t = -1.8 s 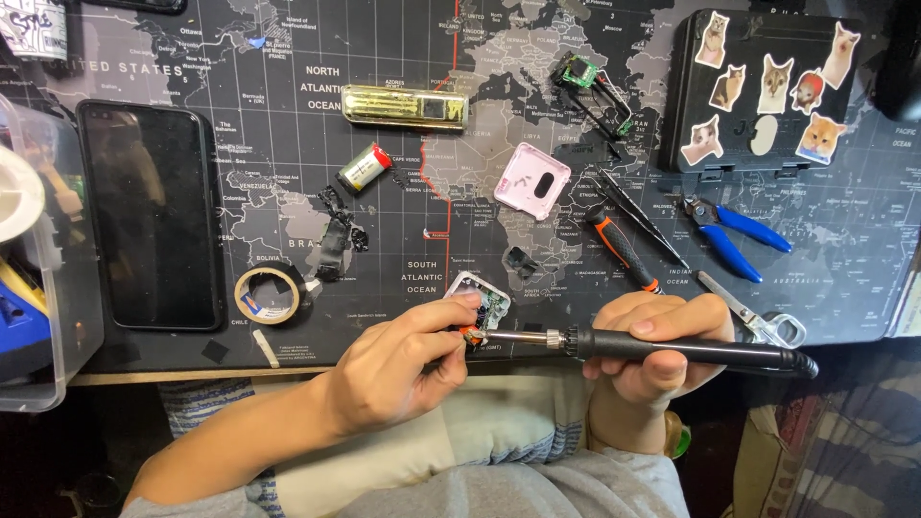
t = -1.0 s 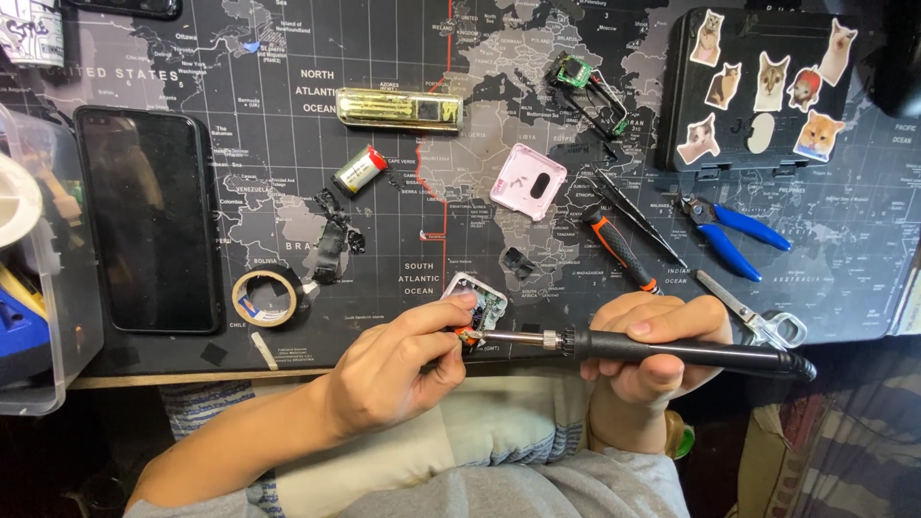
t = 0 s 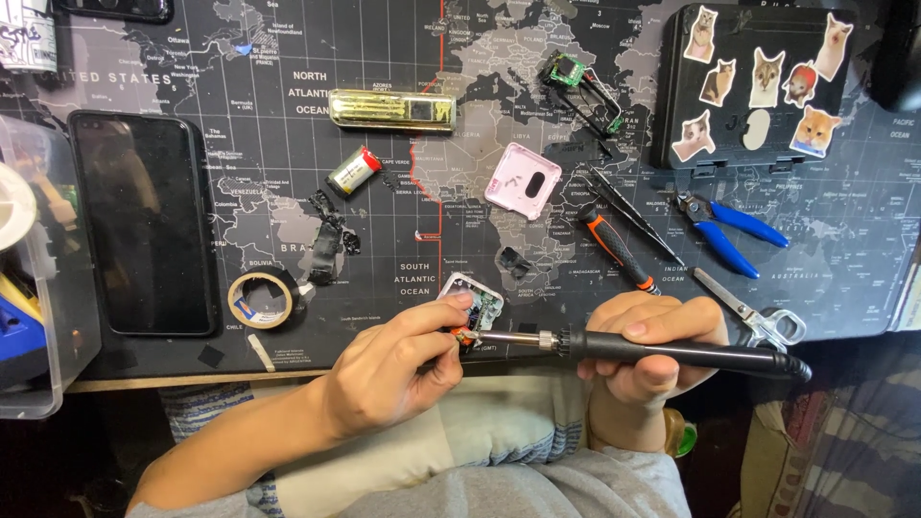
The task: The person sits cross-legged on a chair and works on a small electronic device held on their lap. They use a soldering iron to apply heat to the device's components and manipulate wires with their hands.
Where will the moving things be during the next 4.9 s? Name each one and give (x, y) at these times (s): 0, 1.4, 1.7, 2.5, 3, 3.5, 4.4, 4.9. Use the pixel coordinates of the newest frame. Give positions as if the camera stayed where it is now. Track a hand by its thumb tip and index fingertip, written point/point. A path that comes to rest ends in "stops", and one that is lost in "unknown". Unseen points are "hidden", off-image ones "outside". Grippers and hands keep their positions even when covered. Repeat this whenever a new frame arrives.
black soldering iron: (648, 350) (667, 343) (667, 343) (671, 341) (856, 383) outside hidden hidden
small opened electronic device with circuit board and battery: (473, 305) (472, 306) (472, 306) (471, 308) (466, 315) (468, 309) (473, 331) (470, 332)
left hand: (453, 353)/(447, 342) (452, 351)/(445, 341) (452, 350)/(445, 341) (456, 358)/(434, 330) (436, 340)/(420, 298) (444, 324)/(444, 273) (458, 338)/(463, 322) (454, 337)/(470, 342)
right hand: (663, 365)/(641, 338) (730, 358)/(688, 327) (732, 358)/(690, 327) (734, 353)/(691, 324) outside/(877, 391) outside outside (522, 252)/(504, 236)

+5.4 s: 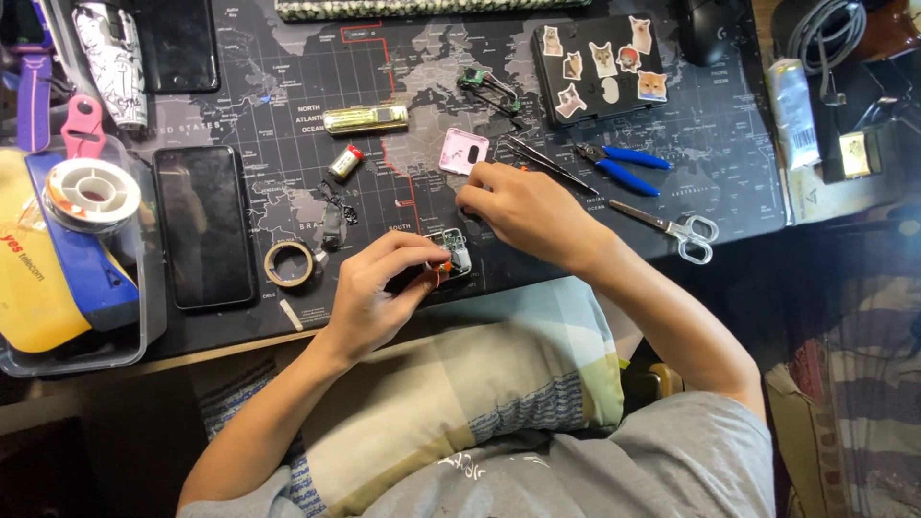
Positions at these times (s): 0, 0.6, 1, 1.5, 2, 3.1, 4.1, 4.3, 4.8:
left hand: (437, 270)/(447, 257) (438, 274)/(445, 263) (434, 274)/(442, 262) (433, 273)/(443, 259) (427, 273)/(448, 273) (427, 273)/(445, 272) (433, 261)/(438, 254) (435, 264)/(431, 248) (427, 263)/(417, 240)
right hand: (469, 204)/(469, 202) (453, 250)/(456, 253) (447, 260)/(454, 266) (447, 257)/(453, 264) (447, 257)/(454, 256) (453, 262)/(449, 267) stops

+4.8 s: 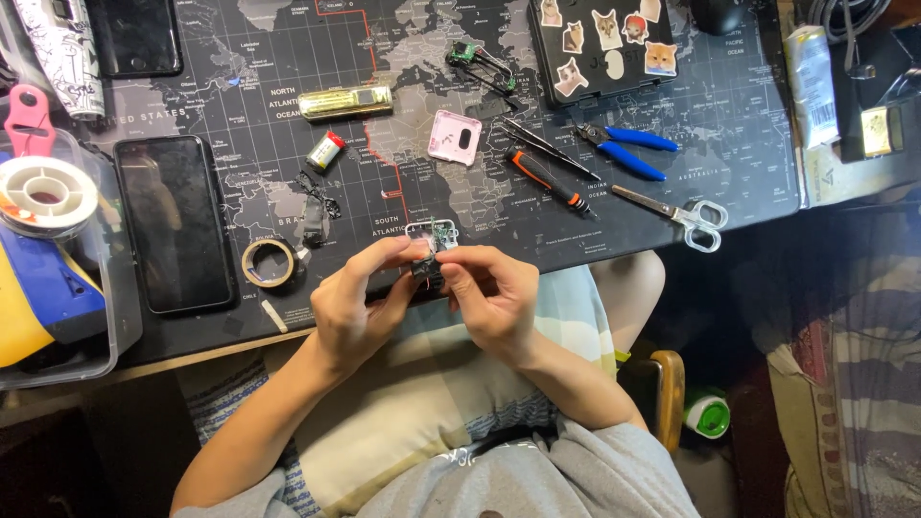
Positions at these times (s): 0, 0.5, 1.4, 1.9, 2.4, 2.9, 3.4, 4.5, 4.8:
small opened electronic device with circuit board and battery: (430, 245) (431, 249) (433, 259) (434, 256) (435, 255) (436, 255) (437, 256) (438, 265) (438, 265)
small piece of black tape: (424, 268) (423, 274) (427, 267) (424, 267) (427, 272) (425, 270) (428, 274) (438, 287) (436, 289)
left hand: (419, 260)/(407, 237) (423, 267)/(411, 239) (415, 274)/(420, 255) (418, 269)/(420, 255) (422, 270)/(419, 265) (415, 267)/(411, 274) (417, 269)/(412, 279) (428, 281)/(420, 289) (425, 280)/(416, 290)
right hand: (445, 263)/(442, 260) (436, 268)/(438, 268) (442, 261)/(438, 256) (436, 267)/(433, 258) (430, 266)/(432, 261) (432, 267)/(431, 263) (433, 271)/(435, 265) (435, 286)/(442, 281) (434, 288)/(442, 283)

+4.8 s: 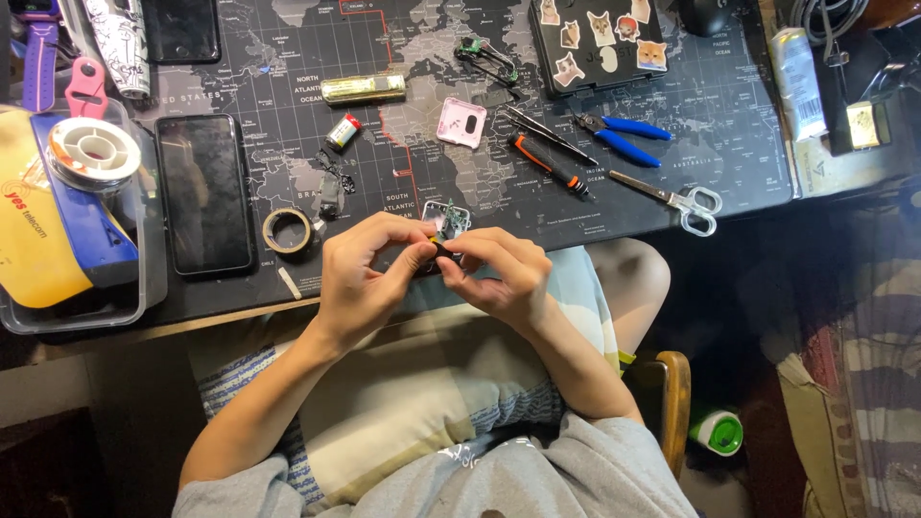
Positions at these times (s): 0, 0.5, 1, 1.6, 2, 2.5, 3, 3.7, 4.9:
small opened electronic device with circuit board and battery: (445, 227) (444, 228) (443, 236) (447, 238) (445, 238) (447, 237) (445, 236) (453, 236) (446, 246)
left hand: (432, 239)/(423, 249) (440, 255)/(430, 246) (435, 248)/(435, 248) (437, 252)/(435, 243) (431, 246)/(429, 250) (439, 251)/(447, 247) (429, 241)/(442, 240) (434, 241)/(436, 235) (426, 244)/(442, 218)
right hand: (441, 251)/(448, 245) (447, 257)/(452, 248) (447, 258)/(451, 246) (443, 255)/(444, 247) (436, 256)/(438, 248) (446, 250)/(447, 244) (448, 251)/(449, 245) (451, 243)/(449, 239) (451, 223)/(454, 220)

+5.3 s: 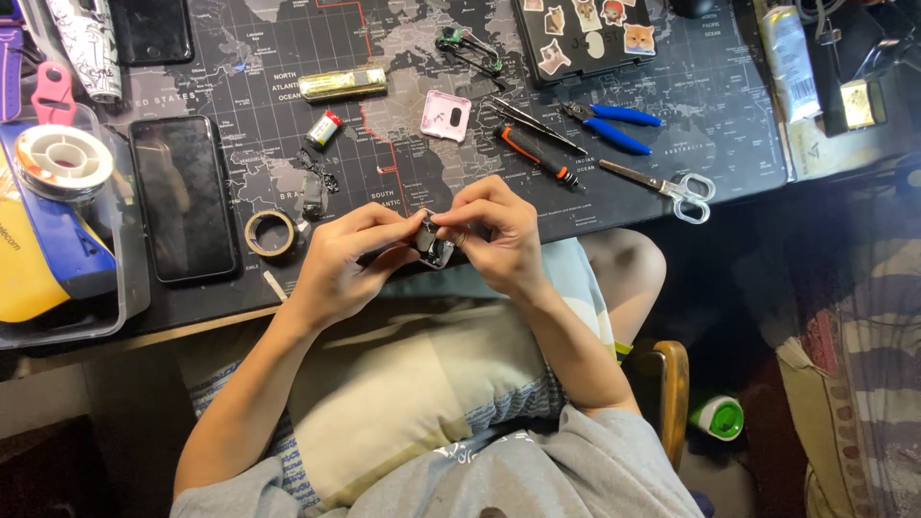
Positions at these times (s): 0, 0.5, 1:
left hand: (414, 245)/(426, 220) (416, 250)/(418, 203) (420, 254)/(422, 209)
right hand: (434, 223)/(437, 218) (428, 232)/(431, 200) (430, 252)/(438, 208)

